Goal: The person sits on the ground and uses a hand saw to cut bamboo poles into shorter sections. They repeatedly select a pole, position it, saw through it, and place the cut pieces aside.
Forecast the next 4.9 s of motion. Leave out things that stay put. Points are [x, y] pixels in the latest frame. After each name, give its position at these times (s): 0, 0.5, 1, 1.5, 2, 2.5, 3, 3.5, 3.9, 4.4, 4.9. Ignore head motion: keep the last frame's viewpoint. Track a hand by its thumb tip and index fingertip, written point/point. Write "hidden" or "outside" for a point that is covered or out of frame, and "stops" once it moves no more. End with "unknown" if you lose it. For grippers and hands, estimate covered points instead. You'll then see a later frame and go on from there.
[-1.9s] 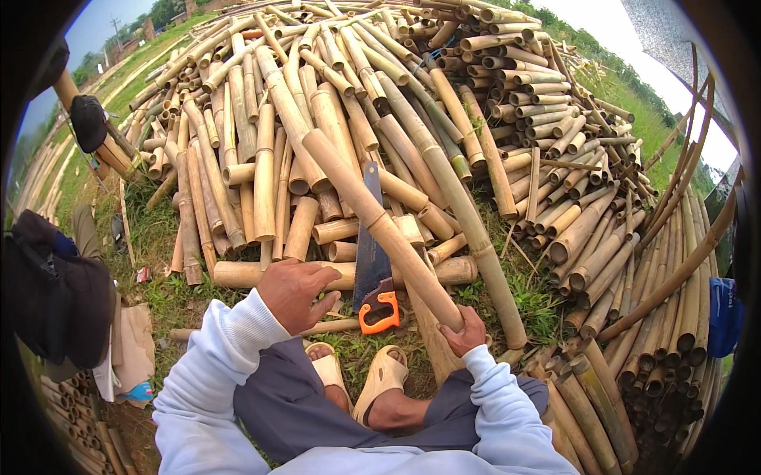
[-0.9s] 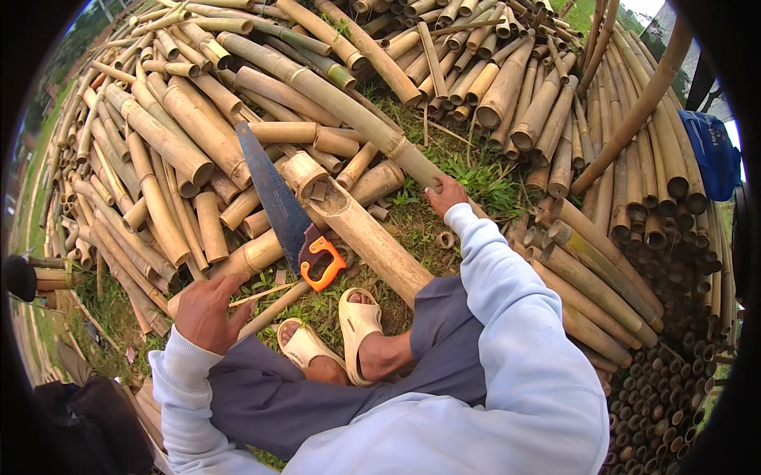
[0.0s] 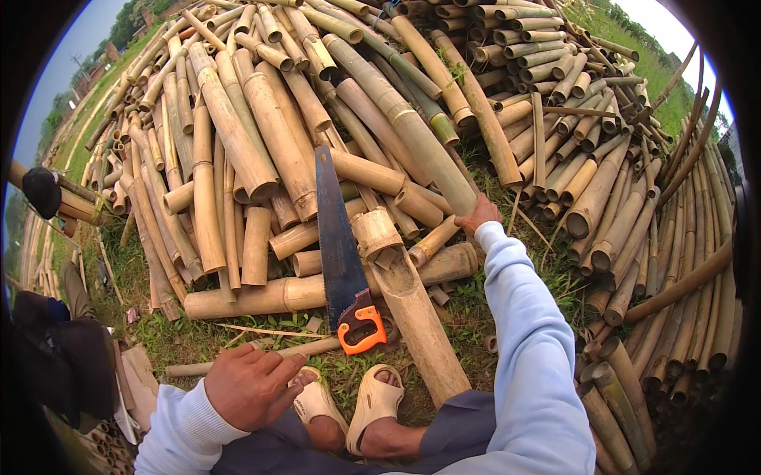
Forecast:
long grey-green bamboo pole: [435, 160] [444, 88] [321, 33] [226, 113] [292, 139] [176, 54] [245, 223] [313, 317] [326, 319] [326, 318] [316, 326]
thin bamboo measuring stick: [268, 357] [268, 357] [268, 357] [268, 357] [268, 357] [268, 357] [268, 357] [268, 357] [268, 357] [240, 365] [233, 369]
left hand: [290, 392]/[299, 361] [310, 371]/[306, 337] [248, 299]/[221, 250] [243, 191]/[195, 143] [290, 215]/[261, 174] [182, 41]/[193, 32] [286, 353]/[265, 242] [353, 363]/[353, 324] [305, 362]/[290, 343] [294, 356]/[285, 336] [288, 347]/[289, 336]
right hand: [457, 220]/[476, 202] [475, 195]/[488, 168] [293, 15]/[330, 9] [221, 175]/[241, 156] [256, 208]/[276, 190] [159, 98]/[197, 56] [378, 289]/[364, 233] [415, 311]/[389, 280] [411, 309]/[386, 282] [403, 321]/[379, 273] [352, 368]/[326, 351]

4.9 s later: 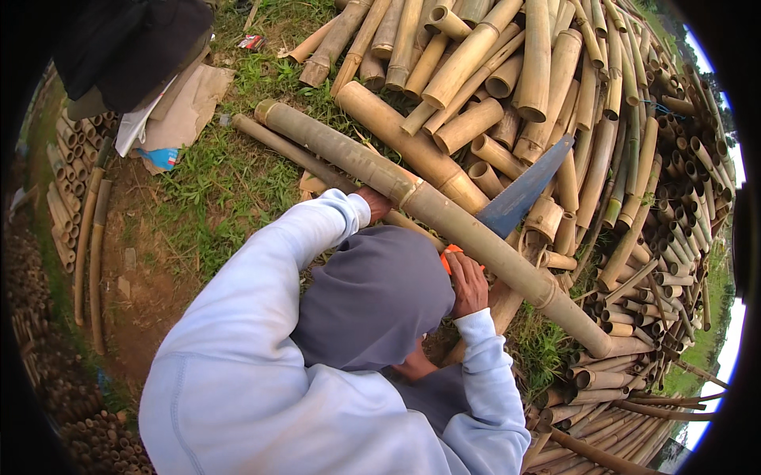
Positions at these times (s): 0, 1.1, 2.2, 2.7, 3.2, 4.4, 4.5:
long grey-green bamboo pole: [458, 226] [450, 220] [466, 240] [471, 240] [484, 251] [488, 219] [489, 217]
thin bamboo measuring stick: [331, 177] [323, 160] [497, 209] [514, 223] [556, 255] [517, 215] [513, 208]
hand saw with orange handle: [504, 211] [504, 211] [504, 211] [485, 210] [482, 214] [586, 420] [589, 401]
left hand: [384, 205]/[392, 197] [385, 191]/[403, 169] [426, 207]/[427, 181] [420, 211]/[430, 179] [447, 245]/[469, 214] [457, 214]/[473, 188] [458, 212]/[473, 186]
right hand: [442, 278]/[449, 250] [471, 257]/[480, 227] [484, 278]/[503, 269] [452, 265]/[464, 265] [455, 269]/[459, 267] [534, 443]/[540, 448] [535, 438]/[542, 442]

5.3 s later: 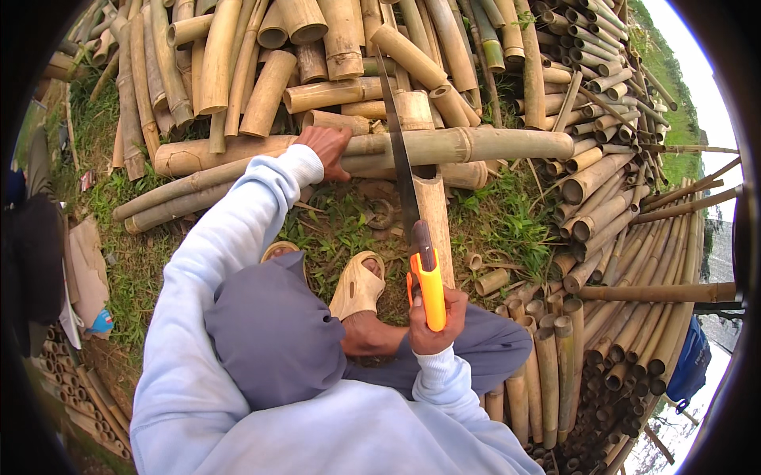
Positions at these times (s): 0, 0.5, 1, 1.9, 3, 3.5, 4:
hand saw with orange handle: [410, 208] [399, 219] [402, 246] [400, 233] [397, 164] [394, 172] [398, 205]
right hand: [414, 298]/[436, 287] [398, 306]/[413, 300] [401, 333]/[410, 323] [401, 326]/[409, 305] [389, 248]/[397, 243] [391, 256]/[396, 253] [396, 292]/[399, 283]

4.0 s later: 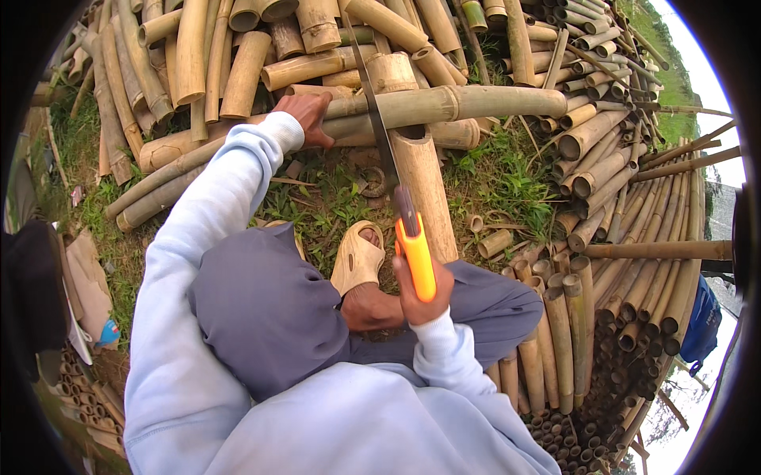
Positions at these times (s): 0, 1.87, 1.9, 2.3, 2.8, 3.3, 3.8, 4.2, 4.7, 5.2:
hand saw with orange handle: [390, 169] [393, 196] [397, 220] [391, 173] [380, 123] [380, 129] [377, 118] [388, 162] [377, 116] [394, 175]
right hand: [396, 261]/[399, 251] [399, 287]/[402, 275] [400, 307]/[404, 293] [400, 266]/[402, 259] [382, 212]/[385, 209] [386, 225]/[390, 226] [379, 203]/[384, 204] [398, 254]/[399, 250] [378, 203]/[383, 197] [403, 264]/[404, 259]

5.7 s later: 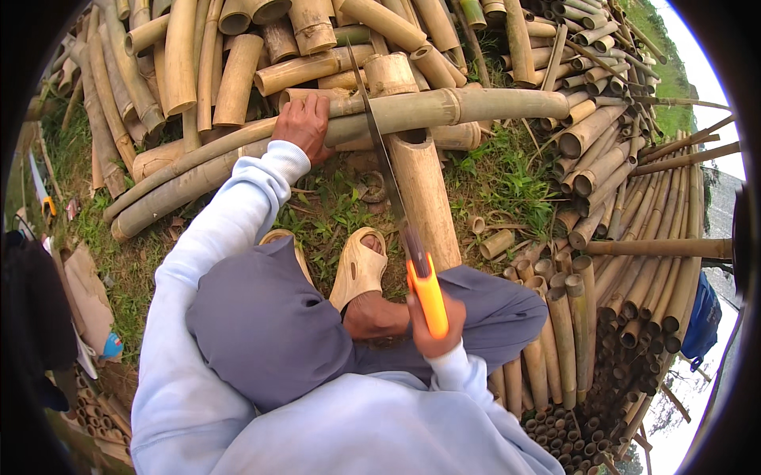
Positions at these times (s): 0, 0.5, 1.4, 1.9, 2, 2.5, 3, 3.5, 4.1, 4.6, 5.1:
hand saw with orange handle: [397, 204] [399, 213] [401, 247] [404, 251] [402, 238] [398, 231] [403, 232] [400, 227] [380, 137] stops
right hand: [411, 296]/[412, 284] [413, 304]/[415, 288] [412, 339]/[416, 320] [414, 346]/[419, 327] [416, 327]/[418, 310] [411, 321]/[414, 301] [415, 312]/[417, 298] [414, 315]/[416, 298] [388, 221]/[391, 223] [390, 220]/[392, 215] [387, 218]/[389, 208]

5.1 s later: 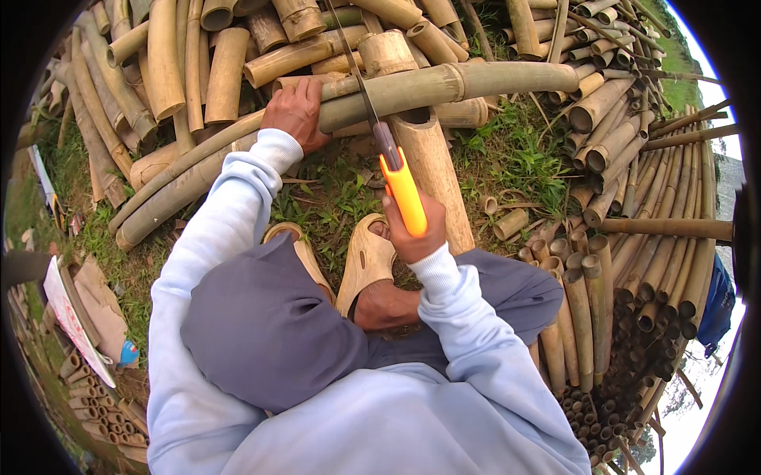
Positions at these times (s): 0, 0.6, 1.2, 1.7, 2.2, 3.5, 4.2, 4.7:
long grey-green bamboo pole: [335, 110] [329, 110] [321, 111] [324, 112] [327, 107] [327, 114] [294, 133] [299, 123]
thin bamboo measuring stick: [226, 135] [218, 139] [212, 144] [215, 143] [214, 142] [213, 147] [198, 162] [190, 245]
hand saw with orange handle: [372, 114] [363, 110] [384, 183] [395, 207] [362, 109] [391, 183] [390, 175] [386, 173]
left hand: [323, 128]/[316, 87] [312, 131]/[308, 91] [306, 129]/[297, 89] [310, 130]/[301, 90] [313, 125]/[305, 90] [318, 136]/[305, 99] [308, 109]/[289, 94] [296, 182]/[281, 155]
right hand: [386, 204]/[387, 193] [381, 203]/[384, 197] [405, 274]/[405, 260] [417, 299]/[419, 284] [376, 197]/[382, 193] [412, 270]/[415, 265] [411, 266]/[411, 249] [408, 264]/[410, 253]

